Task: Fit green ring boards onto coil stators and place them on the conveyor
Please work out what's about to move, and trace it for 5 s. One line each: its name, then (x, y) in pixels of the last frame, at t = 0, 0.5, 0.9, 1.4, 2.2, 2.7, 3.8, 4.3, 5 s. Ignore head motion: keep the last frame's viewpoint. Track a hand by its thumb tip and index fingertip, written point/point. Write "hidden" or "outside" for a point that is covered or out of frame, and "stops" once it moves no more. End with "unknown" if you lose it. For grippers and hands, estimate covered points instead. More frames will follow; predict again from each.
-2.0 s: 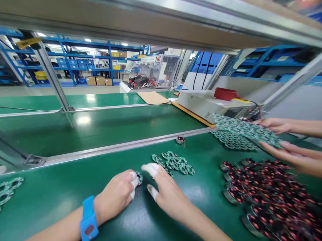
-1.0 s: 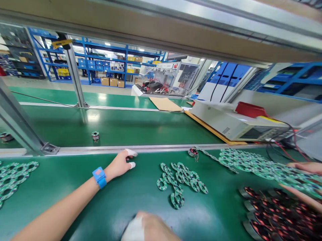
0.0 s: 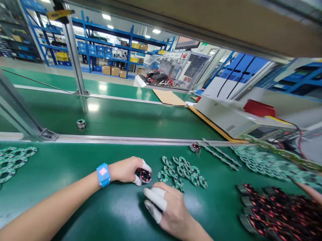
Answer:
copper coil stator: (145, 176) (145, 176) (145, 175) (145, 175) (143, 173) (142, 173) (156, 179) (154, 177) (83, 127)
green ring board: hidden hidden (167, 160) (157, 159) (149, 172) (149, 171) (161, 177) (158, 176) (83, 124)
copper coil stator: hidden hidden hidden hidden hidden hidden hidden outside (139, 185)
left hand: (140, 185)/(151, 179) (139, 182)/(152, 179) (135, 163)/(147, 158) (150, 160)/(146, 167) (152, 179)/(141, 174) (151, 179)/(141, 175) (144, 180)/(144, 186) (149, 180)/(151, 168) (128, 184)/(147, 178)
right hand: (149, 198)/(143, 192) (147, 197)/(143, 190) (173, 161)/(164, 159) (154, 164)/(154, 154) (150, 180)/(146, 167) (153, 179)/(148, 167) (154, 181)/(143, 167) (185, 207)/(171, 204) (142, 194)/(134, 177)

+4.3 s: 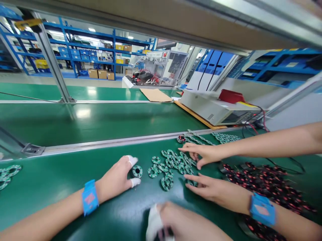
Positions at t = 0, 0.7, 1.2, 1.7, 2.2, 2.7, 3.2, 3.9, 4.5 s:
copper coil stator: (137, 173) outside stops
green ring board: (137, 171) outside stops
copper coil stator: (165, 234) (131, 183) (126, 176) (120, 177) (119, 179) (119, 179) (116, 180) (112, 182) (119, 179)
green ring board: hidden hidden hidden hidden (117, 166) (107, 162) (98, 180) (102, 180) (112, 178)
left hand: (139, 178)/(140, 165) (120, 185)/(137, 176) (120, 185)/(128, 158) (116, 184)/(126, 177) (111, 162)/(119, 160) (120, 157)/(120, 164) (122, 188)/(117, 181) (123, 184)/(115, 181) (119, 188)/(117, 194)
right hand: (172, 196)/(160, 196) (134, 192)/(125, 177) (142, 182)/(135, 176) (124, 199)/(118, 199) (128, 162)/(127, 158) (125, 163)/(124, 151) (122, 184)/(119, 172) (123, 183)/(119, 170) (126, 183)/(117, 172)

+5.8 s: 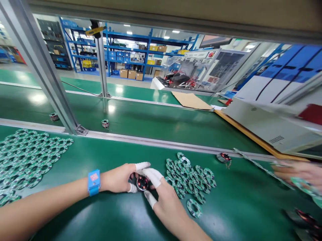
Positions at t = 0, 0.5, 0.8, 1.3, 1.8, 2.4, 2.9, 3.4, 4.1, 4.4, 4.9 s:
copper coil stator: (143, 182) (142, 182) (141, 182) (141, 182) (138, 182) (138, 182) (144, 183) (151, 183) (150, 183) (115, 124) (106, 125)
green ring board: hidden hidden (171, 165) (152, 162) (140, 178) (140, 178) (147, 184) (156, 182) (153, 182) (115, 121) (106, 121)
left hand: (136, 192)/(152, 165) (140, 186)/(146, 184) (131, 186)/(148, 174) (147, 159)/(144, 169) (145, 190)/(135, 181) (140, 187)/(134, 182) (140, 193)/(139, 179) (138, 194)/(136, 196) (142, 178)/(143, 170) (120, 126)/(119, 121) (125, 191)/(146, 170)
right hand: (148, 191)/(140, 169) (143, 200)/(139, 196) (177, 162)/(167, 158) (148, 168)/(149, 155) (144, 188)/(141, 173) (143, 187)/(139, 171) (145, 189)/(140, 168) (148, 189)/(139, 175) (155, 229)/(145, 237) unknown

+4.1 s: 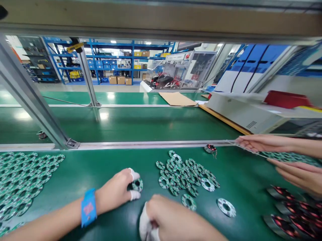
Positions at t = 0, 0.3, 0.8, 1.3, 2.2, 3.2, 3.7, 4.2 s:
copper coil stator: (136, 186) (105, 134) (90, 138) stops
green ring board: (137, 184) (105, 131) (90, 134) stops
copper coil stator: hidden hidden (134, 198) (132, 191) (134, 185) (133, 185) stops
green ring board: hidden hidden hidden hidden (158, 164) (127, 181) (124, 179) (125, 179)
left hand: (136, 183)/(136, 175) (111, 134)/(110, 130) (121, 200)/(139, 174) (134, 203)/(140, 182) (126, 175)/(136, 167) (133, 194)/(128, 188) stops

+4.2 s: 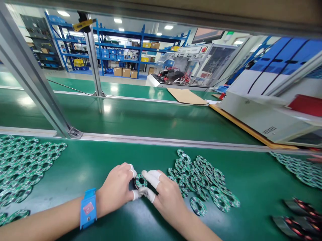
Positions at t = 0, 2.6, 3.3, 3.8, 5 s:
copper coil stator: (140, 183) (20, 120) stops
green ring board: (141, 181) (18, 116) stops
left hand: (140, 190)/(133, 183) outside (98, 165)/(104, 147) (142, 195)/(153, 185) (145, 176)/(143, 188)
right hand: (144, 185)/(141, 173) (144, 195)/(137, 182) (153, 196)/(139, 176) (147, 195)/(143, 201) (153, 177)/(144, 176)

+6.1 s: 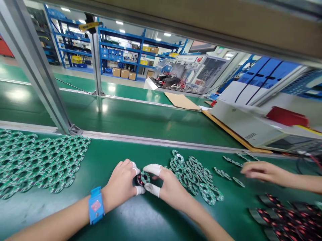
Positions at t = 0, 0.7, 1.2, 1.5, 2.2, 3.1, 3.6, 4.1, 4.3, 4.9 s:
copper coil stator: (139, 179) (138, 180) (142, 179) (151, 177) (153, 177) (101, 123) stops
green ring board: (145, 177) (144, 178) (149, 177) (156, 175) (158, 173) (101, 120) stops
copper coil stator: hidden hidden hidden hidden hidden (143, 181) (141, 170) (141, 175) stops
left hand: (144, 189)/(138, 180) (143, 187)/(137, 181) (140, 184)/(137, 180) (138, 186)/(145, 187) (140, 193)/(146, 190) (135, 186)/(150, 169) (143, 183)/(147, 169) (145, 186)/(149, 171) (143, 186)/(148, 174) (137, 183)/(147, 167)
right hand: (147, 184)/(142, 172) (148, 183)/(142, 171) (144, 184)/(139, 173) (145, 188)/(139, 173) (155, 191)/(146, 177) (148, 183)/(142, 177) (158, 178)/(151, 167) (142, 181)/(140, 176) (149, 178)/(144, 182) (173, 174)/(165, 168)

